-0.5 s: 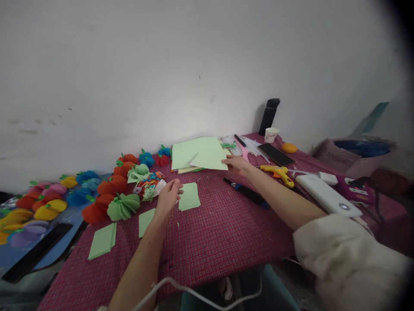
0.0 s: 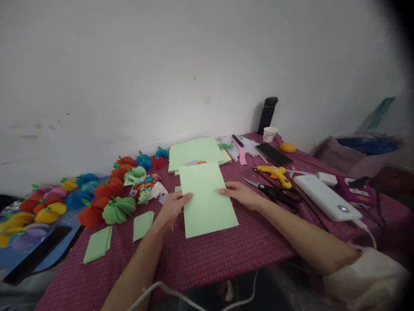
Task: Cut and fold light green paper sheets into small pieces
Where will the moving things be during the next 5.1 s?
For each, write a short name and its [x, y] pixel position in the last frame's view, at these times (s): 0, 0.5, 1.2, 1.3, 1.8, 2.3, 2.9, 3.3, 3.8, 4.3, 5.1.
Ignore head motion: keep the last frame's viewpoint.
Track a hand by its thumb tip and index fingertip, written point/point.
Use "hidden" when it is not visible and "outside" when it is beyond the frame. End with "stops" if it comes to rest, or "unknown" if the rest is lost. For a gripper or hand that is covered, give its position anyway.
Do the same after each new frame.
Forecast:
large light green paper sheet: [206, 196] [207, 192] [209, 196] [213, 207] [215, 211] [215, 211] [213, 212] [213, 215] [213, 223] [211, 191] [211, 212]
left hand: [193, 194]/[196, 195] [196, 197]/[199, 199] [195, 198]/[198, 196] [195, 199]/[198, 195] [193, 200]/[196, 198] [194, 201]/[199, 192] [191, 200]/[195, 199] [191, 199]/[198, 194] [202, 204]/[202, 214] [185, 187]/[195, 196] [192, 198]/[195, 196]
right hand: [221, 193]/[217, 194] [224, 193]/[225, 200] [225, 192]/[220, 193] [225, 192]/[220, 190] [228, 191]/[225, 191] [225, 194]/[218, 190] [227, 195]/[221, 195] [229, 199]/[221, 199] [225, 201]/[220, 202] [225, 187]/[222, 187] [225, 194]/[220, 194]

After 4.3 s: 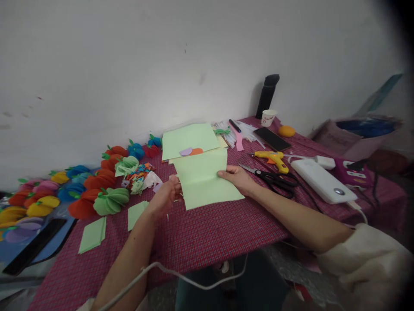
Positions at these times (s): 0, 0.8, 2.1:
large light green paper sheet: [205, 179] [205, 200] [213, 188]
left hand: [177, 176]/[188, 185] [185, 187]/[189, 185] [188, 193]/[195, 181]

